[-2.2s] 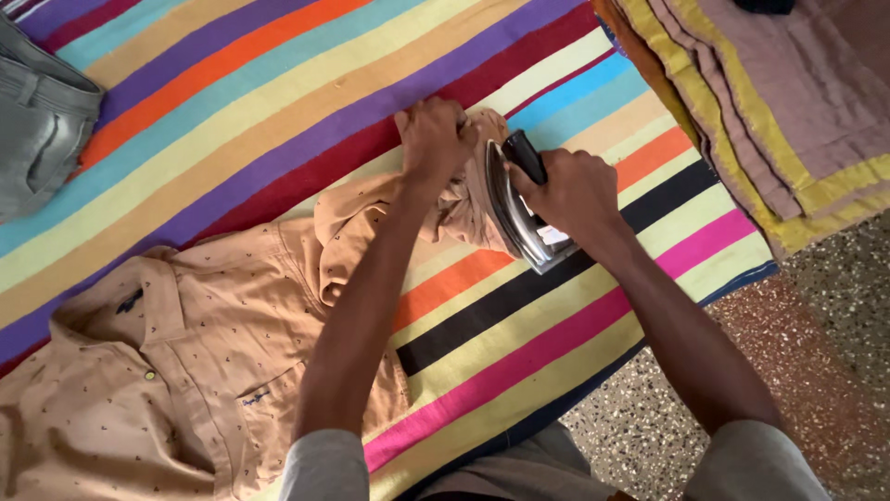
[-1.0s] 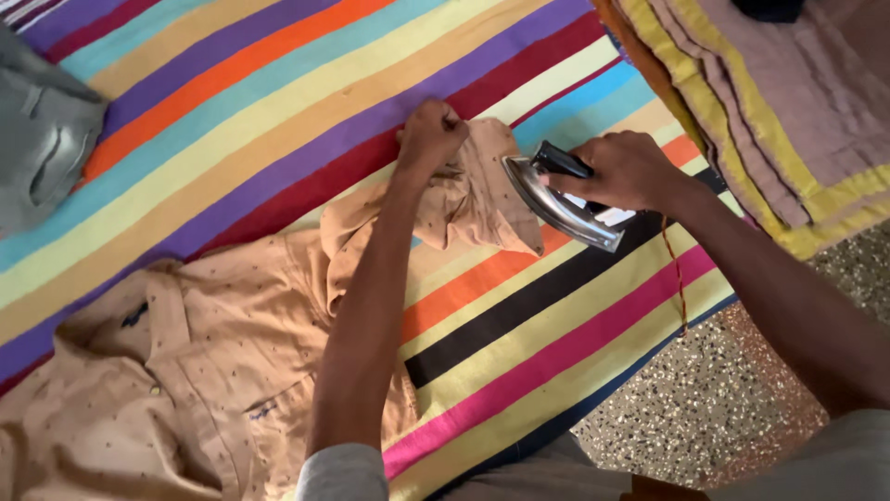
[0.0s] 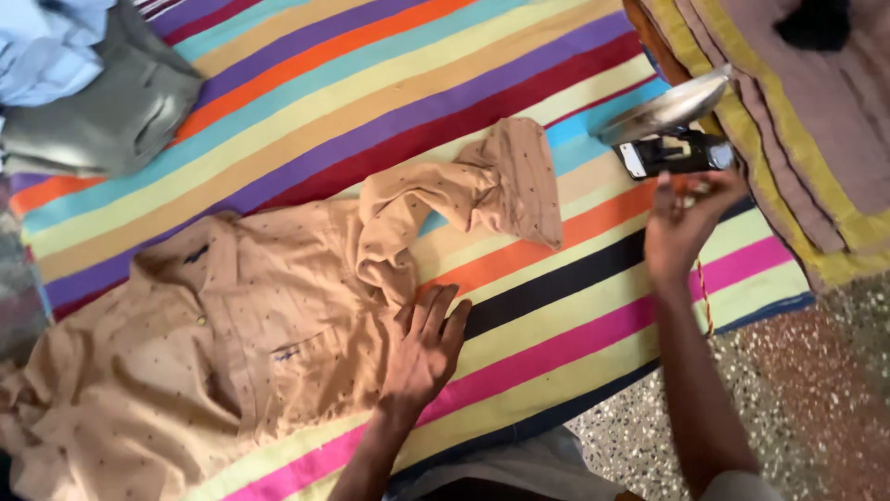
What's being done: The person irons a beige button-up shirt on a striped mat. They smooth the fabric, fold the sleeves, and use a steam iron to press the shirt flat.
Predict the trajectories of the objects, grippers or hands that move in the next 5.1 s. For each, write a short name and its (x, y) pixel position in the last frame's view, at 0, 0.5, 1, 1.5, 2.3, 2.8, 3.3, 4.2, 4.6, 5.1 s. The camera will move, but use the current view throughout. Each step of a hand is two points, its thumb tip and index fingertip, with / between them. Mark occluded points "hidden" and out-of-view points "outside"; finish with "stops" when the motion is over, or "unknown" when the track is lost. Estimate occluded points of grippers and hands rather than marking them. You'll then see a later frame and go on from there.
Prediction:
beige patterned button-up shirt: (271, 309) (290, 295) (294, 295) (312, 292) (329, 255) (336, 263) (334, 285) (256, 327) stops
left hand: (457, 328)/(462, 301) (431, 361)/(422, 327) (317, 301)/(323, 267) (306, 200)/(291, 186) (86, 490)/outside (98, 497)/(100, 494) outside (373, 320)/(363, 310) (372, 318)/(365, 300) (462, 303)/(462, 282)
right hand: (664, 177)/(702, 174) (532, 237)/(556, 210) (550, 222)/(563, 220) (577, 204)/(588, 204) (210, 255)/(195, 245) (81, 369)/(25, 356) outside (514, 253)/(543, 221) (591, 241)/(611, 210) (608, 266)/(621, 254)

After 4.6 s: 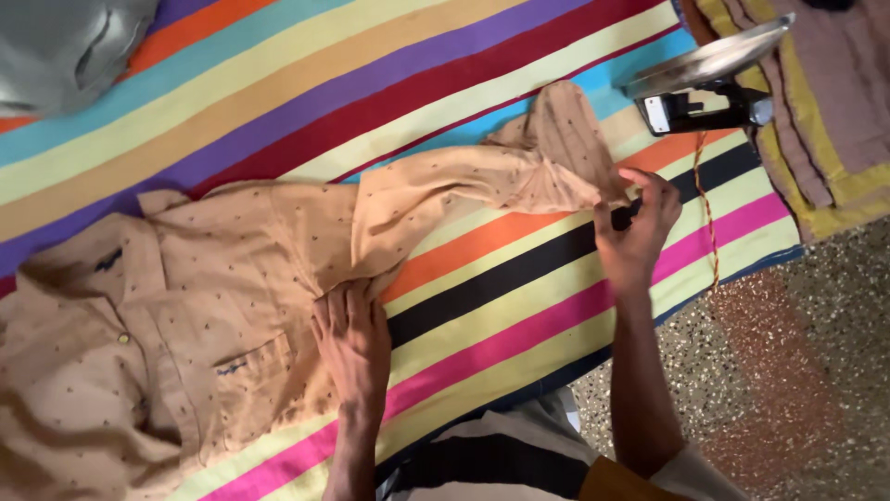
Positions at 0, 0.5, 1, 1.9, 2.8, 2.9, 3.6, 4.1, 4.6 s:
beige patterned button-up shirt: (222, 313) (240, 309) (263, 292) (263, 291) (241, 308) (238, 304) (275, 308) stops
left hand: (373, 299)/(364, 281) (477, 278)/(478, 256) (587, 244)/(593, 227) (582, 184)/(568, 197) (637, 231)/(631, 212) (641, 223)/(632, 210) (521, 156)/(523, 158) (554, 175)/(546, 171) (545, 171)/(532, 166)
right hand: (597, 203)/(625, 172) (609, 228)/(623, 215) (605, 257)/(620, 222) (611, 259)/(639, 196) (656, 219)/(672, 205) (653, 213)/(667, 207) (631, 214)/(616, 187) (617, 206)/(626, 166) (574, 217)/(593, 188)

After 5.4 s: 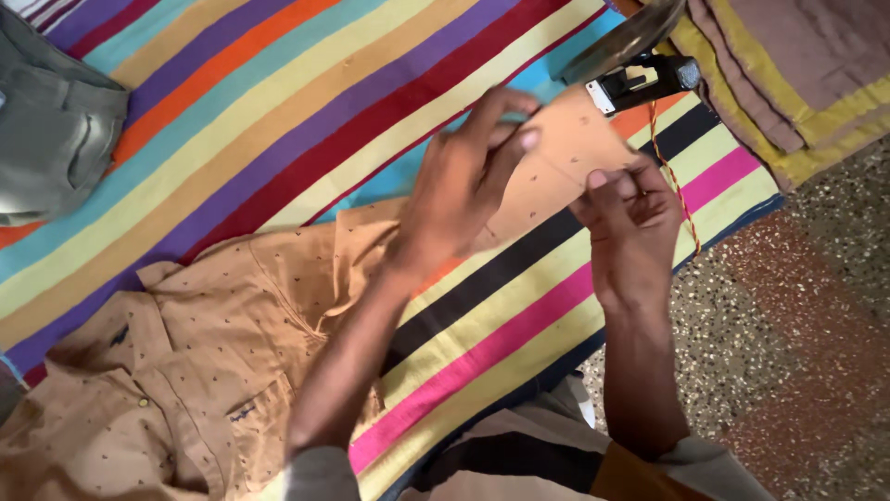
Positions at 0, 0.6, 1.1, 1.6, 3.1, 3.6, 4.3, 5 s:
beige patterned button-up shirt: (229, 359) (240, 346) (241, 358) (237, 352) (237, 344) (230, 352) (236, 357) (210, 375)
left hand: (531, 133)/(524, 108) (573, 144)/(563, 134) (544, 152)/(534, 147) (543, 168)/(537, 168) (481, 215)/(457, 215) (497, 223)/(495, 207) (516, 213)/(502, 180) (386, 283)/(363, 257)
right hand: (598, 172)/(606, 160) (620, 182)/(624, 162) (581, 189)/(578, 160) (588, 182)/(570, 175) (511, 296)/(529, 291) (541, 221)/(555, 207) (547, 228)/(562, 186) (651, 173)/(673, 162)

